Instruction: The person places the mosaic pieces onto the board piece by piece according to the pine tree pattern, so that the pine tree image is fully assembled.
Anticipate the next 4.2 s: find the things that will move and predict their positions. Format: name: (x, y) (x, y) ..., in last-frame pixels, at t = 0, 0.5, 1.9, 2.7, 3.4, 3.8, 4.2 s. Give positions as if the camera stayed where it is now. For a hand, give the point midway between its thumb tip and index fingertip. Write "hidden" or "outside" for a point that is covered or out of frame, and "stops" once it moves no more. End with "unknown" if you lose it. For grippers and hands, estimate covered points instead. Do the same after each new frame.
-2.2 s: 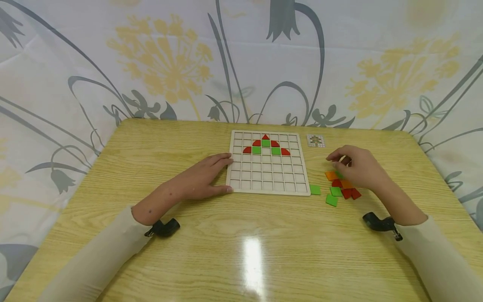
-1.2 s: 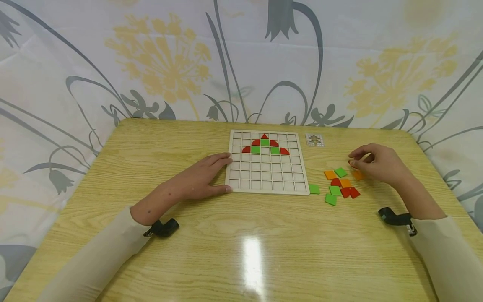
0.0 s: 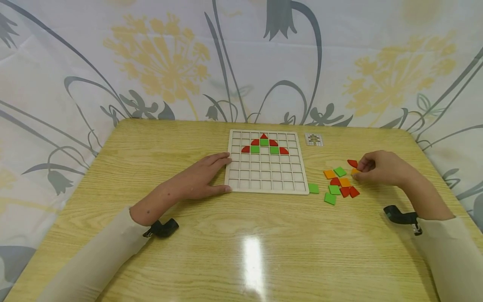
orange square tile: (355, 172) (356, 171) (300, 152) (272, 149) (265, 150) stops
right hand: (357, 174) (357, 171) (302, 151) (275, 146) (268, 147) (270, 147) (279, 151)

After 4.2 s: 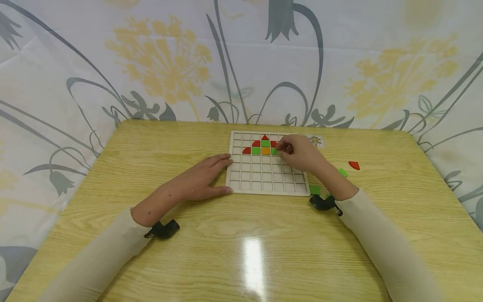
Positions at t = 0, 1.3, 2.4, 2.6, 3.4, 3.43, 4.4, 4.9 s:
red trapezoid tile: (354, 165) hidden (355, 163) (354, 160) (322, 159) (321, 159) (285, 155) (276, 158)
right hand: (280, 153) (343, 159) (355, 163) (349, 159) (325, 158) (323, 158) (290, 157) (280, 156)

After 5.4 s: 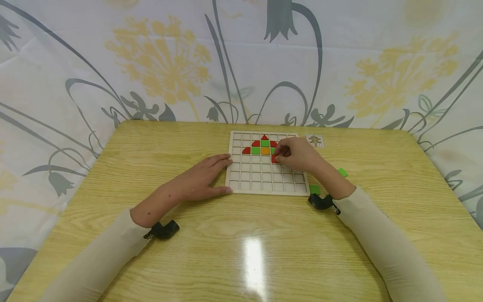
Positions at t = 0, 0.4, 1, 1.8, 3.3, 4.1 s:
red trapezoid tile: hidden hidden hidden hidden (336, 183) (321, 177)
right hand: (278, 158) (281, 157) (299, 166) (313, 188) (336, 184) (323, 177)

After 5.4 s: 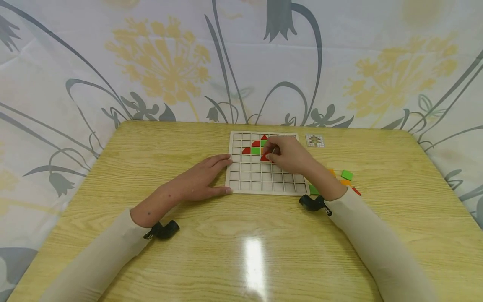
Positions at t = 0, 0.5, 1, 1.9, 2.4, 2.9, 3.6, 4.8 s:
right hand: (267, 155) (260, 156) (259, 158) (258, 160) (263, 158) (290, 166) (317, 180) (320, 190)

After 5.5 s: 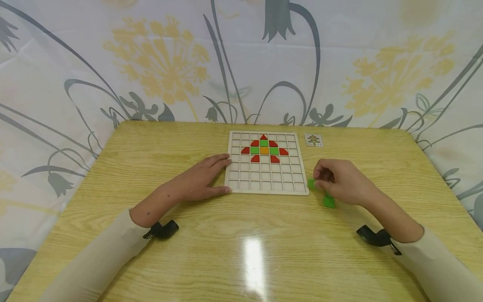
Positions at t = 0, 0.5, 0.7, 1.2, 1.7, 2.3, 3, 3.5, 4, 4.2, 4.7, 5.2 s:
green square tile: (312, 183) (301, 174) (295, 170) (283, 164) (272, 158) (265, 158) stops
right hand: (316, 182) (305, 173) (299, 169) (286, 163) (276, 156) (268, 154) (268, 156) (282, 159) (304, 169) (315, 170) (335, 175) (347, 173)

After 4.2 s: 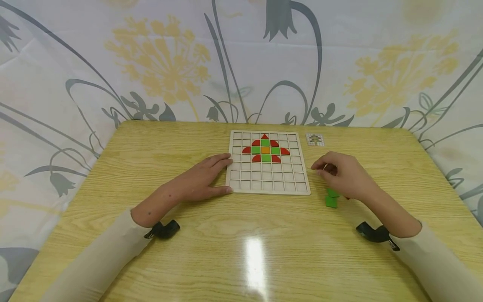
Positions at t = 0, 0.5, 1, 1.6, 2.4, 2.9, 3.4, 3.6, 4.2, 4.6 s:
red trapezoid tile: (356, 192) (356, 192) (356, 192) (355, 192) (357, 191) (357, 190) (357, 190) (357, 190) (353, 185) (339, 181)
right hand: (316, 170) (336, 174) (349, 173) (356, 191) (357, 191) (355, 191) (357, 192) (358, 192) (352, 189) (337, 185)

